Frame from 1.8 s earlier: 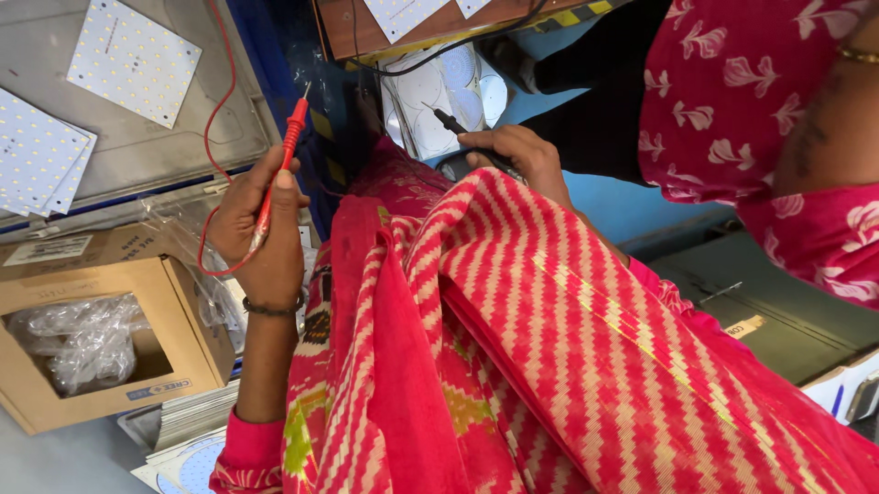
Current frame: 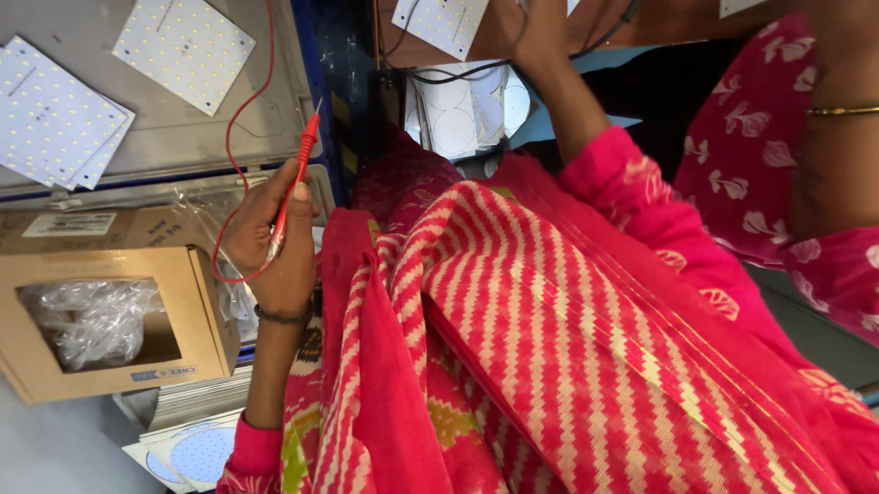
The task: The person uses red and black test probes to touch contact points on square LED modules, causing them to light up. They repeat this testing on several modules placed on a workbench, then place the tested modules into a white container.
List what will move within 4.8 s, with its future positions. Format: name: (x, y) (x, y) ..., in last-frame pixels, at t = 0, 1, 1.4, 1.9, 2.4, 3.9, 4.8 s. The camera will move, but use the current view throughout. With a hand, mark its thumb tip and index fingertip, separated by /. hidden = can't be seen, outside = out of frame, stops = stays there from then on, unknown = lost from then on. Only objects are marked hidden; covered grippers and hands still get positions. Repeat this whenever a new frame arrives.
red test probe: (298, 176) (309, 172) (316, 174) (319, 181) (311, 176) (314, 199) (321, 188)
black test probe: hidden (508, 75) (539, 47) hidden hidden (580, 150) (553, 170)
square white LED module: (439, 16) (436, 27) (451, 33) (462, 4) stops
square white LED module: (571, 5) (571, 5) hidden hidden hidden outside outside
left hand: (305, 189)/(295, 161) (313, 188)/(305, 161) (321, 186)/(312, 161) (325, 185)/(316, 161) (318, 182)/(308, 157) (321, 205)/(310, 180) (326, 200)/(317, 164)
right hand: outside (504, 68)/(498, 58) (527, 35)/(522, 27) unknown

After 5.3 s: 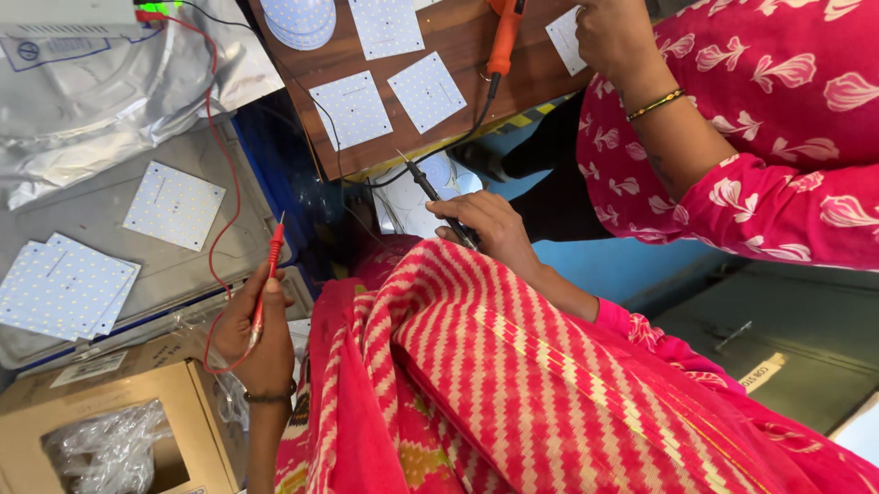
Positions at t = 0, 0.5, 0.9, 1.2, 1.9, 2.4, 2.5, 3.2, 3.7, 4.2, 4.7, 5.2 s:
red test probe: (268, 281) (270, 290) (272, 290) (272, 290) (277, 287) (276, 288) (275, 288) (276, 285) (278, 290) (285, 286) (291, 284) (293, 251)
black test probe: (439, 203) (419, 203) (405, 207) (404, 208) (403, 208) (404, 208) (402, 207) (404, 210) (402, 212) (403, 211) (402, 217) (406, 198)
left hand: (274, 284)/(265, 261) (278, 294)/(270, 273) (279, 292)/(268, 272) (280, 291)/(271, 272) (284, 289)/(274, 270) (283, 288)/(272, 270) (281, 289)/(271, 270) (281, 289)/(271, 271) (284, 291)/(274, 272) (290, 290)/(283, 271) (297, 290)/(290, 271) (303, 249)/(292, 232)
right hand: (434, 233)/(430, 206) (427, 246)/(419, 213) (420, 254)/(410, 224) (419, 254)/(409, 227) (420, 251)/(406, 224) (420, 250)/(406, 223) (421, 251)/(406, 223) (418, 250)/(405, 224) (418, 255)/(406, 227) (418, 253)/(408, 224) (414, 253)/(409, 228) (408, 203)/(404, 188)

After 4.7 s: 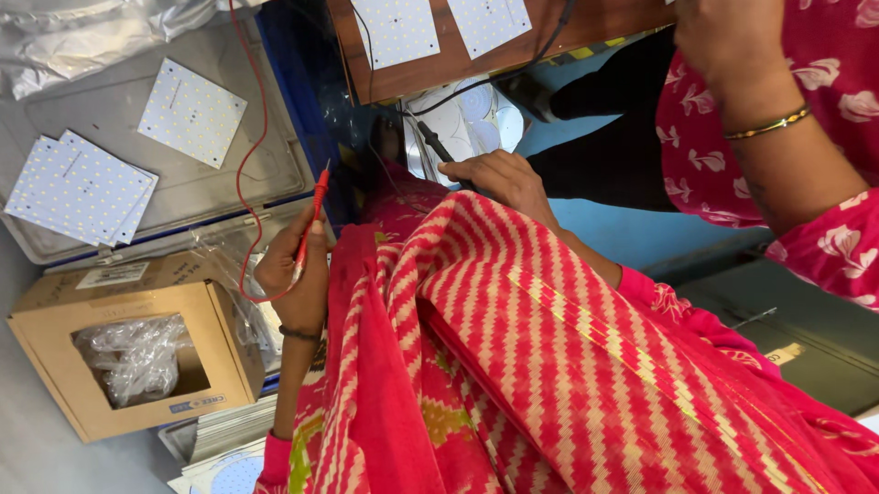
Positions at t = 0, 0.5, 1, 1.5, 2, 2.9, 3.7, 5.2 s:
red test probe: (312, 220) (313, 181) (315, 122) (272, 180) (320, 160) (378, 93) (380, 94) hidden
black test probe: (442, 154) (446, 129) (441, 142) (447, 73) (436, 81) (418, 93) (426, 99) hidden
square white LED module: (396, 25) (396, 25) (396, 25) (396, 25) (396, 25) (396, 25) (396, 25) (381, 102)
left hand: (318, 228)/(311, 205) (325, 180)/(313, 158) (328, 122)/(312, 96) (281, 181)/(266, 159) (333, 169)/(316, 144) (394, 119)/(380, 89) (396, 116)/(379, 107) (385, 120)/(378, 112)
right hand: (453, 199)/(449, 168) (448, 136)/(445, 115) (657, 47)/(657, 45) (460, 107)/(485, 115) (497, 33)/(483, 28) (426, 116)/(414, 85) (424, 111)/(414, 85) (431, 107)/(416, 89)

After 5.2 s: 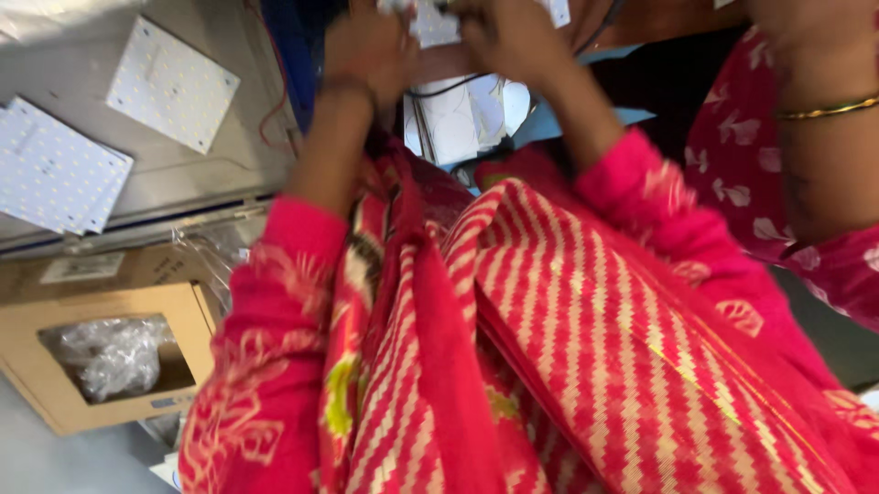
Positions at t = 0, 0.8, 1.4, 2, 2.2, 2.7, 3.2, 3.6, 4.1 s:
red test probe: hidden (419, 207) (370, 212) (364, 200) (364, 198) (368, 195) stops
black test probe: hidden (544, 149) (601, 19) (592, 22) (590, 22) (585, 24) (541, 52) (534, 99) (584, 118)
square white LED module: (434, 19) (473, 59) stops
square white LED module: (555, 10) (555, 10) (555, 10) (555, 10) (555, 10) (555, 10) (569, 40) (536, 54) (536, 54)
left hand: (415, 51)/(406, 41) (430, 217)/(425, 192) (382, 223)/(371, 197) (377, 212)/(363, 184) (375, 211)/(361, 183) (379, 208)/(365, 181) (383, 209)/(371, 181) stops
right hand: (470, 43)/(455, 19) (533, 156)/(535, 137) (599, 31)/(598, 12) outside outside (569, 10)/(578, 8) (539, 63)/(541, 42) (530, 111)/(533, 87) (577, 120)/(585, 99)

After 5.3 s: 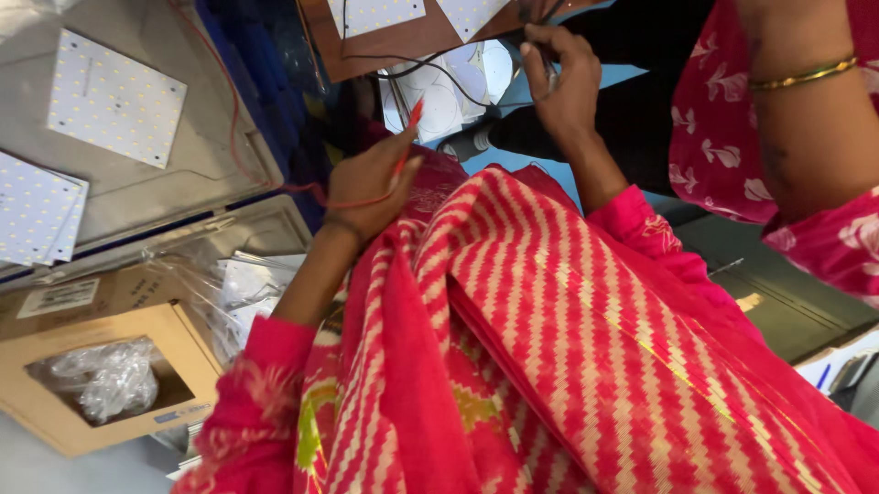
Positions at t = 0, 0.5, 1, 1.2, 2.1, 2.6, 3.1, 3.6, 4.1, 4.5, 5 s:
red test probe: (407, 137) (458, 29) stops
black test probe: (543, 52) (533, 40) (525, 42) (525, 40) (523, 41) (519, 41) (517, 40) (515, 42) (512, 46) stops
left hand: (415, 160)/(413, 127) (472, 75)/(461, 29) (470, 75)/(460, 32) (471, 76)/(461, 32) (471, 72)/(460, 27) (469, 71)/(458, 26) (468, 71)/(456, 28) stops
right hand: (531, 46)/(533, 26) (519, 37)/(521, 11) (510, 38)/(510, 17) (509, 36)/(509, 17) (507, 36)/(508, 19) (508, 37)/(506, 23) (506, 38)/(503, 20) (501, 39)/(498, 19) (500, 46)/(496, 21) stops

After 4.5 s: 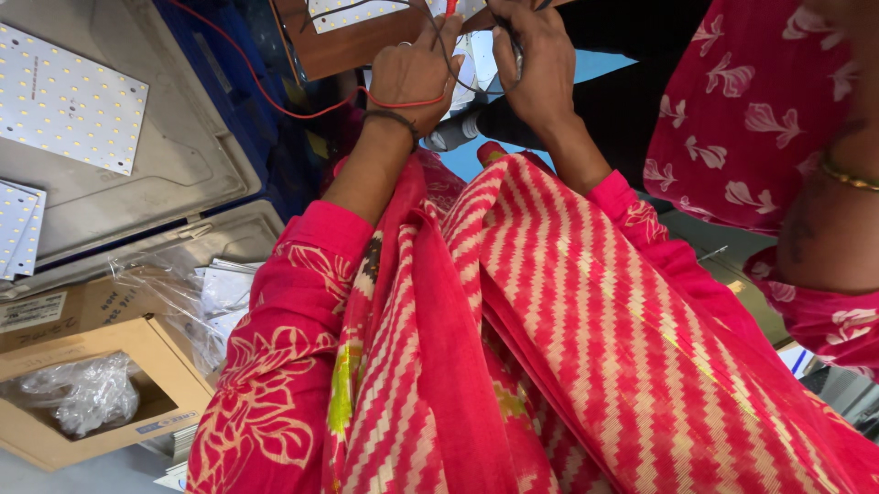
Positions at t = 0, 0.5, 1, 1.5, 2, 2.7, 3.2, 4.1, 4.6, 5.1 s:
red test probe: (449, 14) (449, 16) (452, 10) (451, 10) (452, 10) (455, 11) (455, 12) outside outside outside
left hand: (460, 61)/(451, 13) (459, 60)/(450, 14) (461, 59)/(453, 12) (461, 58)/(453, 11) (461, 57)/(453, 8) (464, 54)/(458, 5) (463, 58)/(457, 8) (467, 44)/(451, 17) (459, 36)/(448, 23) (462, 32)/(457, 10)

